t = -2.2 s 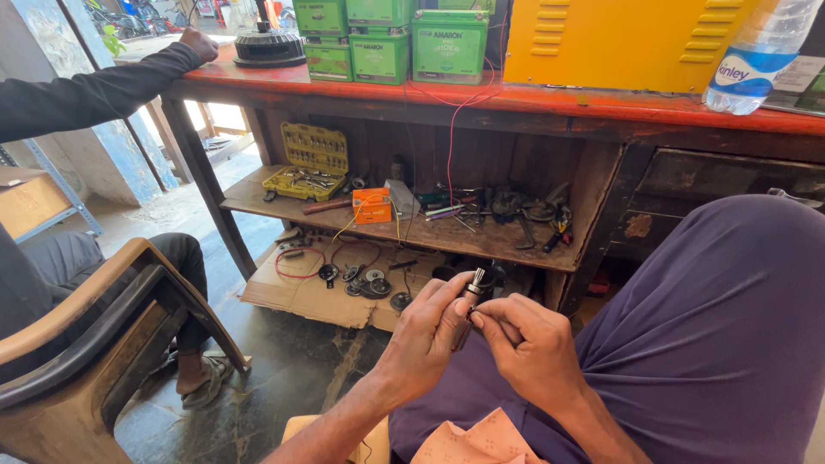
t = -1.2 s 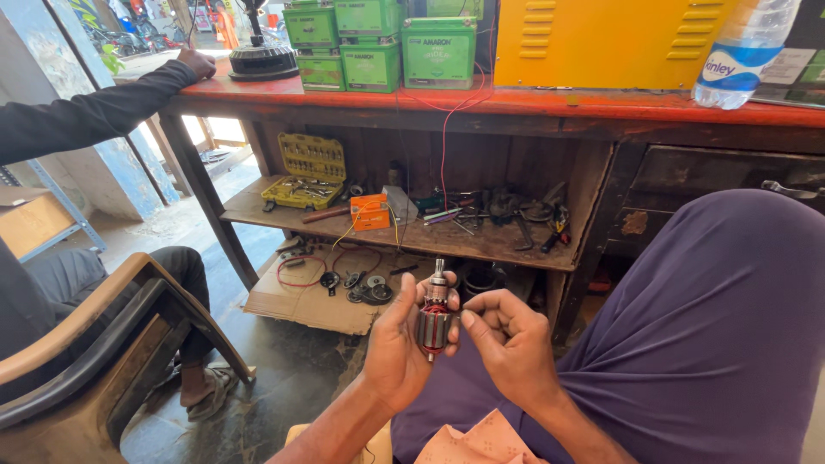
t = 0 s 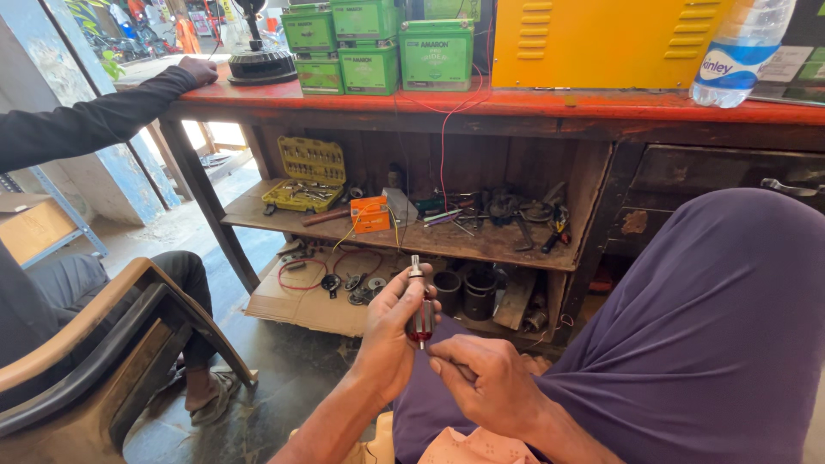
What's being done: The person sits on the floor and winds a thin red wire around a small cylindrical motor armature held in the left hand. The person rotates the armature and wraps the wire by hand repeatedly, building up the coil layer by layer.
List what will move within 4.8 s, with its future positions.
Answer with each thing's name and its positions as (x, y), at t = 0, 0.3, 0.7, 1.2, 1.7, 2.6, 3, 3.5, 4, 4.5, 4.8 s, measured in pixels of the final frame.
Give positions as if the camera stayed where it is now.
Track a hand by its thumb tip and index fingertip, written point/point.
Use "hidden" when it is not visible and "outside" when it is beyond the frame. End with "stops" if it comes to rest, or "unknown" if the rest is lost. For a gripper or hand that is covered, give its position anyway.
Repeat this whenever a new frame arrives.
cylindrical motor armature: (419, 308) (434, 309) (444, 315) (450, 322) (444, 323) (426, 320) (418, 319) (409, 314) (412, 308) (413, 317) (426, 319)
thin red wire: (428, 353) hidden hidden hidden (459, 311) (442, 317) (437, 328) (422, 345) (419, 345) hidden hidden
left hand: (418, 282)/(428, 267) (448, 302)/(446, 277) (454, 304)/(463, 288) (452, 304)/(466, 287) (431, 292)/(453, 279) (413, 285)/(444, 286) (406, 282)/(434, 283) (394, 276)/(421, 277) (398, 287)/(422, 267) (396, 308)/(415, 274) (414, 317)/(429, 279)
right hand: (436, 364)/(435, 354) (450, 355)/(446, 345) (453, 339)/(457, 328) (465, 319)/(471, 317) (464, 320)/(465, 318) (456, 336)/(449, 321) (452, 350)/(440, 331) (431, 374)/(428, 356) (428, 372)/(424, 346) (417, 378)/(428, 354) (428, 358)/(441, 359)

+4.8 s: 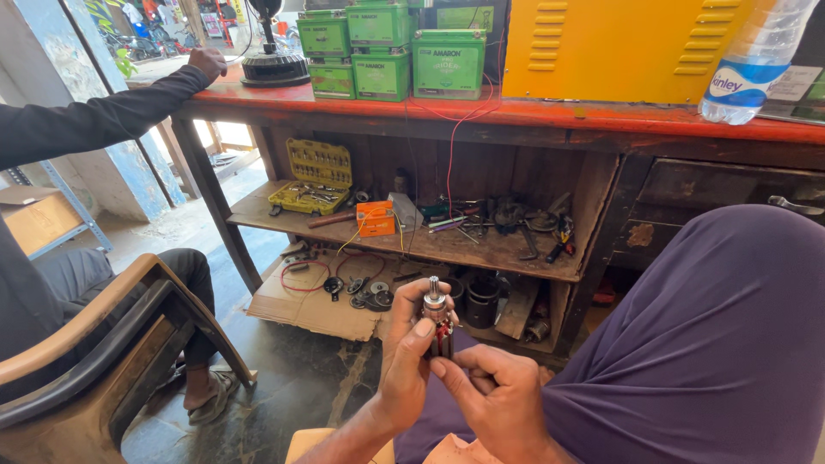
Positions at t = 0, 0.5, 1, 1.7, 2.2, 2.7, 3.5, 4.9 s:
cylindrical motor armature: (437, 326) (442, 319) (449, 319) (458, 330) (445, 300) (440, 293) (451, 305) (473, 321)
thin red wire: hidden hidden hidden hidden (466, 333) (456, 340) (458, 338) (487, 320)
left hand: (426, 324)/(440, 286) (428, 334)/(458, 286) (457, 350)/(469, 285) (470, 344)/(476, 308) (452, 329)/(455, 280) (444, 325)/(452, 273) (450, 323)/(463, 289) (482, 363)/(484, 314)
right hand: (437, 365)/(450, 367) (449, 354)/(457, 351) (460, 347)/(467, 335) (471, 336)/(481, 321) (465, 341)/(476, 327) (460, 351)/(463, 337) (475, 355)/(465, 339) (485, 333)/(487, 322)

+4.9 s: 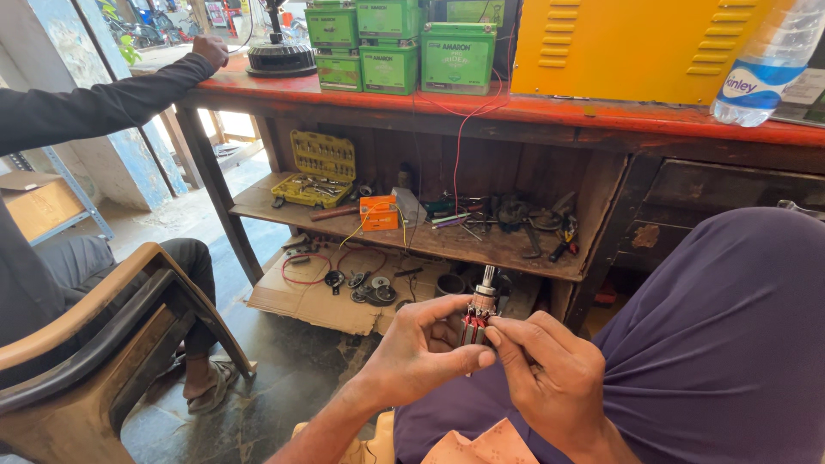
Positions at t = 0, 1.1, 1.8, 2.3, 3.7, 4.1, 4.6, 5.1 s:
cylindrical motor armature: (480, 317) (482, 327) (486, 343) (478, 337) (470, 323) stops
thin red wire: (495, 316) (507, 312) (528, 331) (503, 328) (516, 346) (518, 343) (524, 346) (506, 335)
left hand: (488, 359)/(491, 311) (476, 357)/(499, 307) (480, 378)/(497, 320) (471, 367)/(483, 317) (454, 332)/(486, 315) (456, 334)/(484, 316) (458, 335)/(486, 318) (469, 338)/(484, 315)
right hand: (493, 329)/(495, 318) (531, 304)/(522, 310) (530, 333)/(550, 302) (511, 335)/(515, 331) (490, 345)/(491, 345) (488, 340)/(490, 343) (495, 338)/(496, 335) (488, 340)/(490, 331)

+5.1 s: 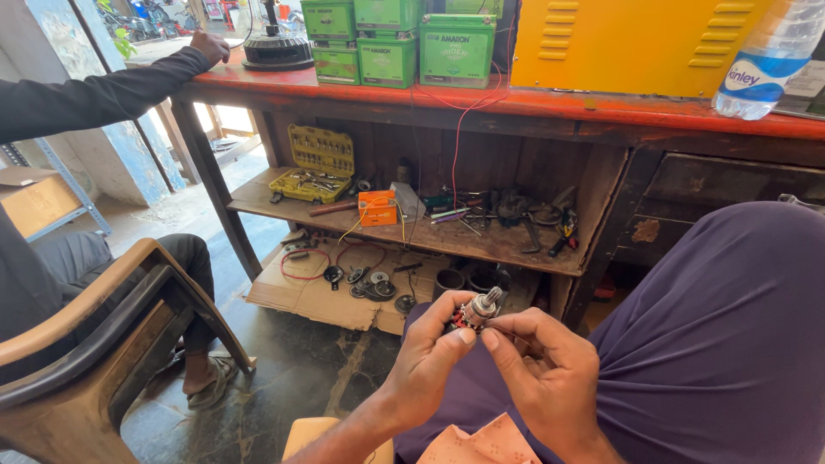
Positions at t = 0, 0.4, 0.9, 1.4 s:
cylindrical motor armature: (473, 316) (476, 323) (484, 333) (483, 334)
thin red wire: (505, 331) (495, 331) (533, 347) (538, 341)
left hand: (468, 334)/(483, 311) (471, 340)/(487, 317) (470, 331)/(503, 319) (472, 331)/(499, 318)
right hand: (488, 337)/(489, 327) (491, 335)/(503, 325) (506, 326)/(512, 319) (507, 323)/(512, 318)

